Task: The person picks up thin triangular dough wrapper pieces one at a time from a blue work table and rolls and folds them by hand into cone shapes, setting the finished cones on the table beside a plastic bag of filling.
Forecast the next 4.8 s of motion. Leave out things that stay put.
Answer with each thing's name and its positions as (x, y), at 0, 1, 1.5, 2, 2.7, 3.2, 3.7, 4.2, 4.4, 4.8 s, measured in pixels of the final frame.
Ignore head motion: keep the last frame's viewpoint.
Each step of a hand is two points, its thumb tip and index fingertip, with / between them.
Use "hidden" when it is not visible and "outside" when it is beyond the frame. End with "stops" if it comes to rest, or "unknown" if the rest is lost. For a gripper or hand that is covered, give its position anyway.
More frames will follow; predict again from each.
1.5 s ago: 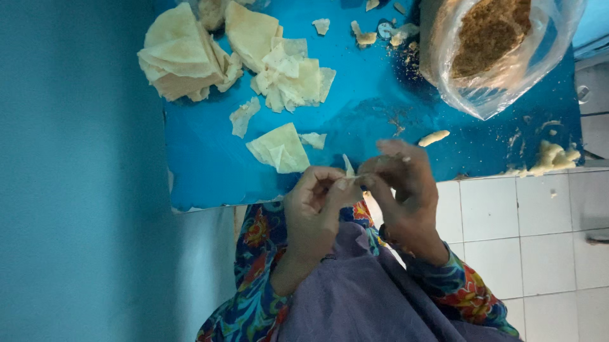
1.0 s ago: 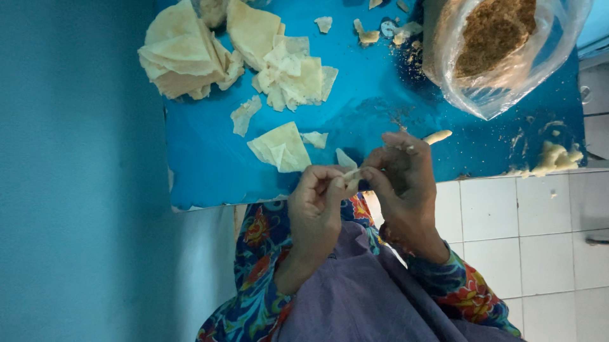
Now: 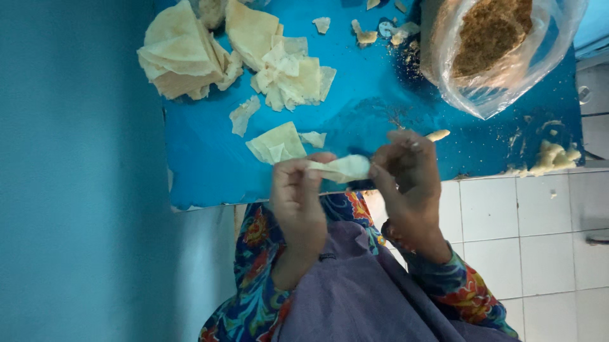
thin translucent dough wrapper: (343, 168) (337, 177) (367, 162) (367, 168) stops
left hand: (314, 170)/(312, 162) (337, 180)/(339, 165) (341, 166)/(322, 125) (359, 205)/(360, 191) (353, 200)/(367, 181) (361, 199)/(375, 179) (352, 203)/(368, 182) (337, 206)/(349, 186) (336, 205)/(348, 185) (340, 203)/(354, 182)
right hand: (371, 169)/(394, 135) (359, 190)/(355, 140) (394, 166)/(410, 124) (544, 174)/(529, 141) (363, 147)/(352, 121) (385, 99)/(382, 63) (568, 183)/(549, 150) (514, 184)/(488, 173) (424, 171)/(389, 154) (393, 153)/(371, 134)

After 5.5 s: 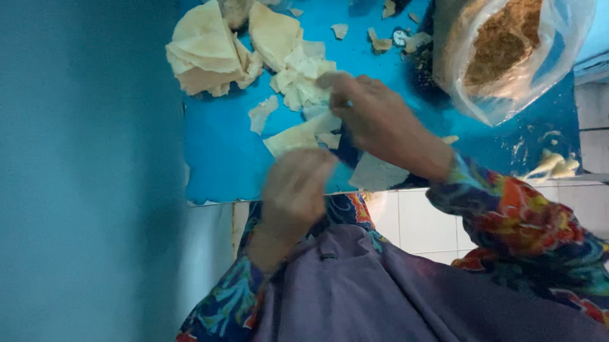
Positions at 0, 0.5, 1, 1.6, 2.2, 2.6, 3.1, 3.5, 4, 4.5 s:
torn thin dough wrapper piece: (322, 121) (345, 119) (353, 106) (322, 85) (332, 103) (331, 113) (331, 113) (327, 114) hidden hidden
small pale dough wrapper patch: hidden hidden hidden hidden hidden hidden hidden hidden (323, 82) (359, 77)
left hand: (319, 172)/(330, 158) (338, 113)/(335, 93) (352, 98)/(361, 73) (302, 68)/(317, 46) (319, 97)/(330, 81) (320, 112)/(330, 82) (320, 115)/(328, 77) (303, 111)/(304, 89) (287, 101)/(294, 72) (342, 71)/(348, 59)
right hand: (333, 112)/(321, 86) (361, 118)/(356, 52) (358, 101)/(364, 30) (345, 66)/outside (366, 72)/(360, 27) (356, 86)/(353, 36) (355, 102)/(352, 46) (357, 93)/(360, 41) (341, 65)/(342, 3) (372, 59)/outside

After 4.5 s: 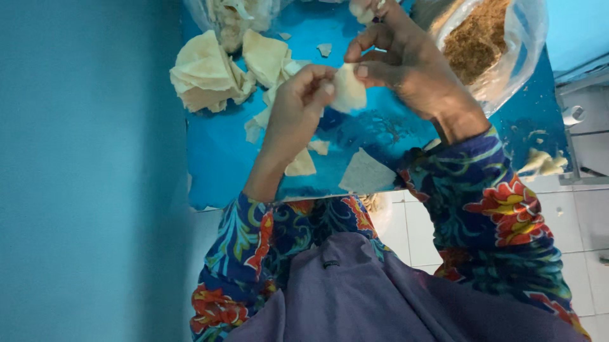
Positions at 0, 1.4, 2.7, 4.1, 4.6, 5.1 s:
small pale dough wrapper patch: (348, 89) (361, 185) (361, 180) hidden hidden hidden
small rolled dough stick: (432, 144) (448, 154) stops
left hand: (333, 85)/(338, 74) (351, 179)/(347, 178) (344, 189)/(333, 179) (347, 207)/(362, 185) (354, 199)/(360, 185) (353, 189)/(359, 176)
right hand: (358, 72)/(364, 20) (370, 183)/(378, 135) (450, 59)/(487, 15) (394, 188)/(397, 146) (386, 203)/(381, 170) (369, 180)/(360, 150)

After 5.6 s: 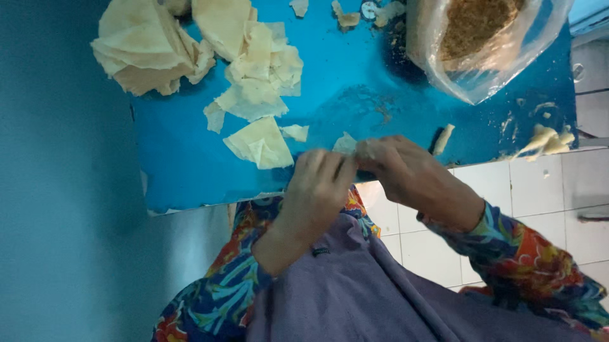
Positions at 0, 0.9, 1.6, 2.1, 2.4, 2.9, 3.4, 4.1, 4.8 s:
thin translucent dough wrapper: (346, 149) (349, 151) (349, 160) (347, 151) (372, 150) (430, 134) stops
triangular layered dough wrapper: (259, 143) (259, 143) (259, 143) (259, 143) (265, 143) (304, 142) (313, 147) (238, 137) (244, 147)
left hand: (345, 176)/(347, 159) (340, 157)/(344, 155) (330, 188)/(334, 164) (259, 151)/(251, 129) (247, 136)/(241, 134) (291, 143)/(282, 126) (298, 152)/(289, 131) (284, 153)/(287, 129) (343, 182)/(355, 162)
right hand: (365, 167)/(363, 145) (364, 155)/(359, 120) (374, 171)/(366, 157) (393, 153)/(376, 119) (383, 155)/(390, 134) (325, 168)/(349, 127) (348, 140)/(371, 107) (378, 167)/(366, 140) (384, 151)/(347, 132)

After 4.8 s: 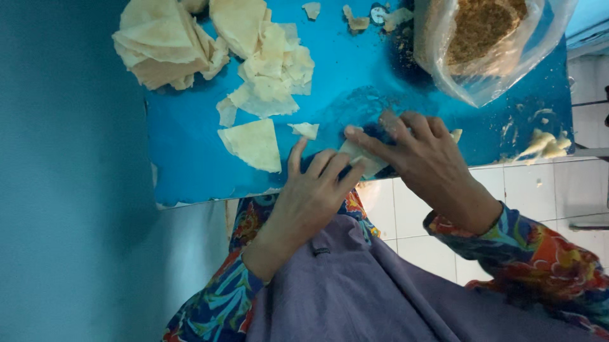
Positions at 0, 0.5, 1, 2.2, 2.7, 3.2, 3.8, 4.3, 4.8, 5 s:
torn thin dough wrapper piece: (264, 99) (264, 99) (264, 99) (264, 99) (264, 99) (264, 99) (264, 99) (264, 99) (264, 99) (287, 113)
small dough scrap: (304, 130) (304, 130) (304, 130) (304, 130) (304, 130) (304, 130) (320, 134) (320, 142) hidden hidden
left hand: (346, 183)/(358, 163) (344, 188)/(360, 168) (345, 190)/(358, 171) (329, 179)/(335, 166) (336, 171)/(336, 158) (295, 122)/(293, 126) (316, 136)/(312, 134) (307, 132)/(305, 130) (267, 106)/(264, 102) (265, 95)/(259, 97)
right hand: (386, 153)/(351, 133) (407, 132)/(380, 117) (375, 156)/(351, 136) (400, 167)/(385, 145) (426, 148)/(434, 128) (346, 133)/(337, 97) (328, 143)/(330, 93) (341, 146)/(343, 99) (369, 141)/(374, 98) (369, 138)/(374, 97)

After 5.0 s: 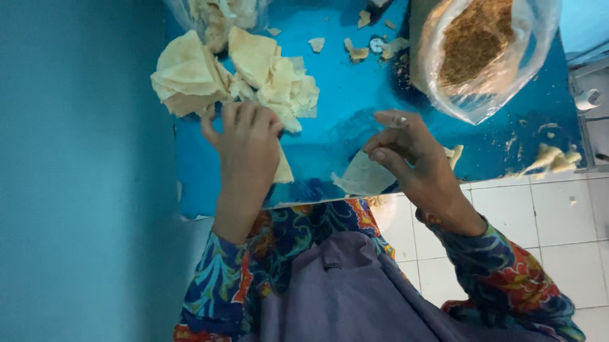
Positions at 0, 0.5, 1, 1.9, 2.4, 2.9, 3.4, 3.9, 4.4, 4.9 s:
torn thin dough wrapper piece: (295, 133) (340, 158) (351, 151) (285, 133) (253, 124) stops
left hand: (278, 118)/(272, 120) (329, 131)/(339, 143) (345, 152)/(349, 157) (266, 109)/(254, 90) (356, 175)/(349, 164) (336, 183)/(333, 175) (339, 185)/(335, 182) (268, 142)/(276, 131) (326, 183)/(333, 172) (335, 189)/(343, 180)
right hand: (376, 155)/(379, 117) (352, 145)/(359, 85) (356, 155)/(359, 98) (368, 168)/(371, 116) (371, 179)/(377, 132) (358, 181)/(368, 138) (362, 189)/(364, 151) (353, 192)/(352, 155) (375, 183)/(383, 149) (476, 65)/(493, 13)

